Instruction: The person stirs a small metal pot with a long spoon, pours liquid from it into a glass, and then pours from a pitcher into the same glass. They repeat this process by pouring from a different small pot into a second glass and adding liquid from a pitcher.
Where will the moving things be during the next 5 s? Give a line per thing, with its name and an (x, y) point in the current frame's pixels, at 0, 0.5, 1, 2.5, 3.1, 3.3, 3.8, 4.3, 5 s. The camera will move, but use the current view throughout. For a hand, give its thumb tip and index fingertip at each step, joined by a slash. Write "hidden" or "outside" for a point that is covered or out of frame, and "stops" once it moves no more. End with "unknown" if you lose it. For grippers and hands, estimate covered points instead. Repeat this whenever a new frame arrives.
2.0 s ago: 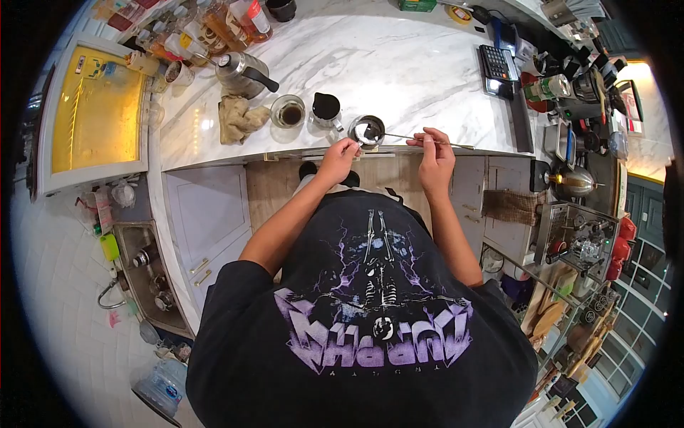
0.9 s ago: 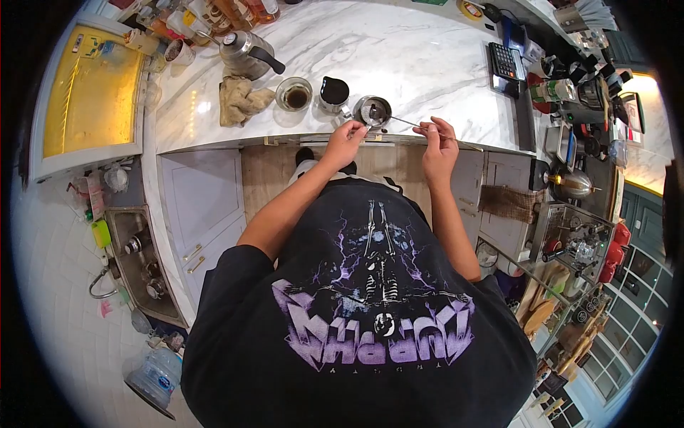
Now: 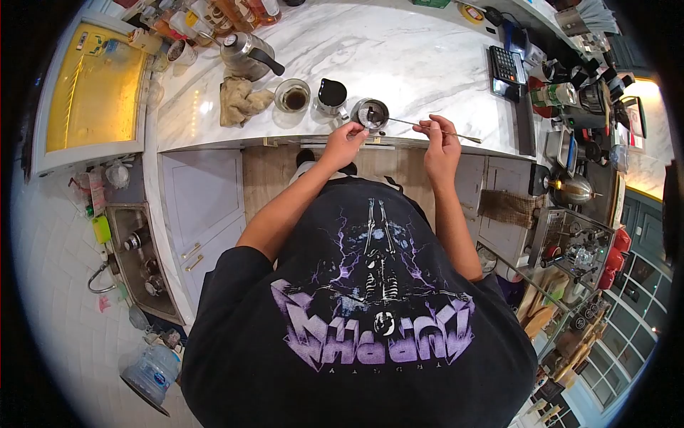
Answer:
long metal bar spoon: (423, 127) (449, 125) (420, 93) (165, 23) (177, 29) (176, 31) hidden hidden hidden
textured clear drinking glass: (155, 94) (155, 94) (155, 94) (155, 94) (155, 94) (155, 94) (153, 93) (159, 98) (233, 129)
left hand: (367, 133)/(364, 133) (366, 133)/(362, 131) (305, 143)/(306, 140) (166, 122)/(170, 122) (164, 125)/(169, 125) (162, 122)/(165, 121) (160, 91)/(140, 98) (169, 99)/(148, 100) (243, 144)/(222, 112)
right hand: (434, 123)/(429, 116) (470, 128)/(465, 119) (454, 99)/(452, 90) (159, 29)/(166, 26) (173, 35)/(182, 35) (171, 37)/(181, 35) (175, 61)/(185, 58) (226, 91)/(233, 88) (342, 124)/(357, 120)

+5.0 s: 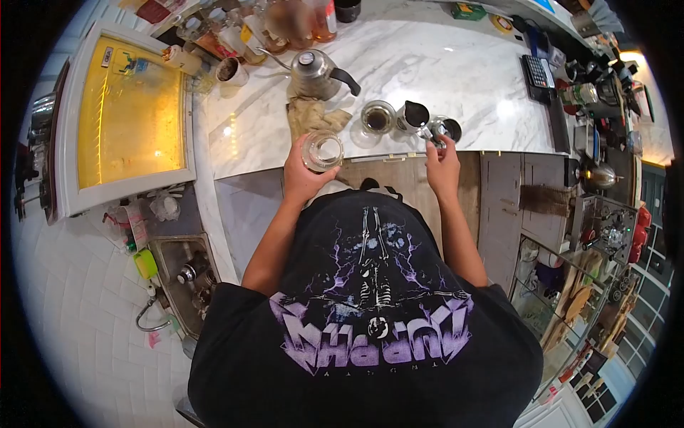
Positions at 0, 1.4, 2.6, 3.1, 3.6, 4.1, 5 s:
stainless steel pitcher: (413, 117) (414, 120) (392, 147) (375, 151) stops
textured clear drinking glass: (322, 152) (356, 132) stops
left hand: (337, 167)/(308, 135) (368, 149)/(340, 119) (323, 154)/(313, 132) (322, 152)/(319, 132) (319, 154)/(318, 134) stops
right hand: (429, 144)/(437, 138) (426, 131)/(418, 141) (412, 165)/(403, 178) (393, 166)/(387, 180) (393, 165)/(386, 181) (393, 164)/(388, 179) (392, 158)/(393, 171)

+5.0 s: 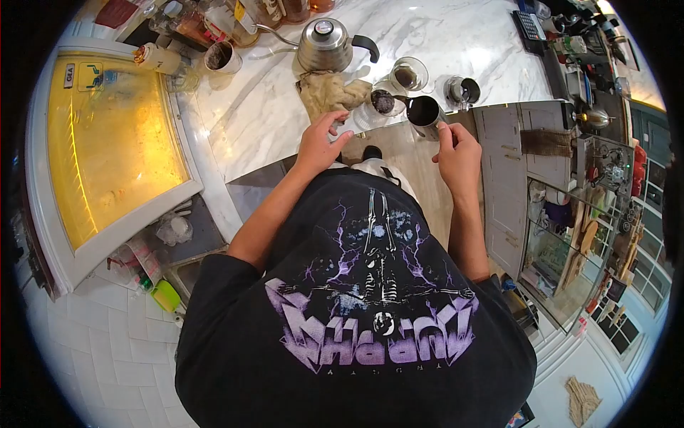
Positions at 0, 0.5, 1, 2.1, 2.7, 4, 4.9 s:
stainless steel pitcher: (425, 116) (424, 112) (424, 110) (424, 106) (423, 105) (420, 98) (417, 95)
right hand: (442, 124)/(441, 137) (440, 120)/(441, 131) (440, 116)/(443, 125) (437, 111)/(444, 118) (432, 108)/(441, 116) (424, 100)/(435, 106) (418, 98)/(431, 102)

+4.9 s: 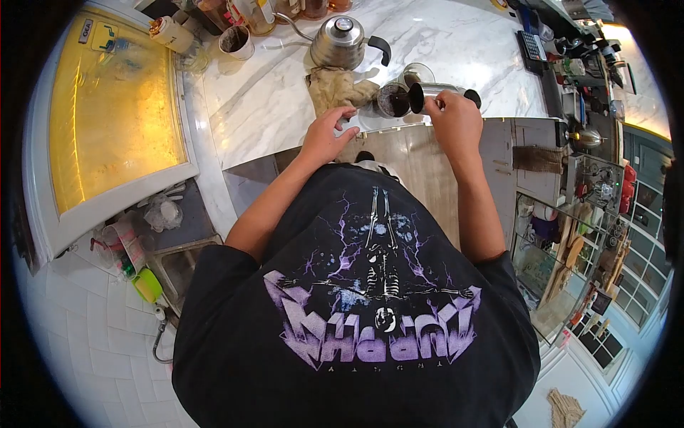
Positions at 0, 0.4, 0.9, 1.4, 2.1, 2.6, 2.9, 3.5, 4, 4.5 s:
stainless steel pitcher: (426, 97) (427, 96) (428, 95) (431, 97) (424, 96) (422, 103) (438, 108) (464, 46) (434, 49) (433, 49)
left hand: (355, 131)/(352, 111) (356, 131)/(352, 110) (357, 130)/(353, 109) (356, 131)/(353, 111) (352, 133)/(348, 112) (349, 136)/(344, 115) (363, 130)/(358, 109) (399, 124)/(395, 77) (407, 117)/(397, 75) (407, 118)/(392, 77)
right hand: (428, 100)/(439, 106) (427, 99)/(439, 104) (428, 98)/(438, 103) (430, 100)/(440, 107) (417, 108)/(429, 114) (427, 108)/(437, 113) (456, 109)/(455, 121) (481, 57)/(470, 63) (450, 56)/(440, 62) (441, 63)/(433, 67)

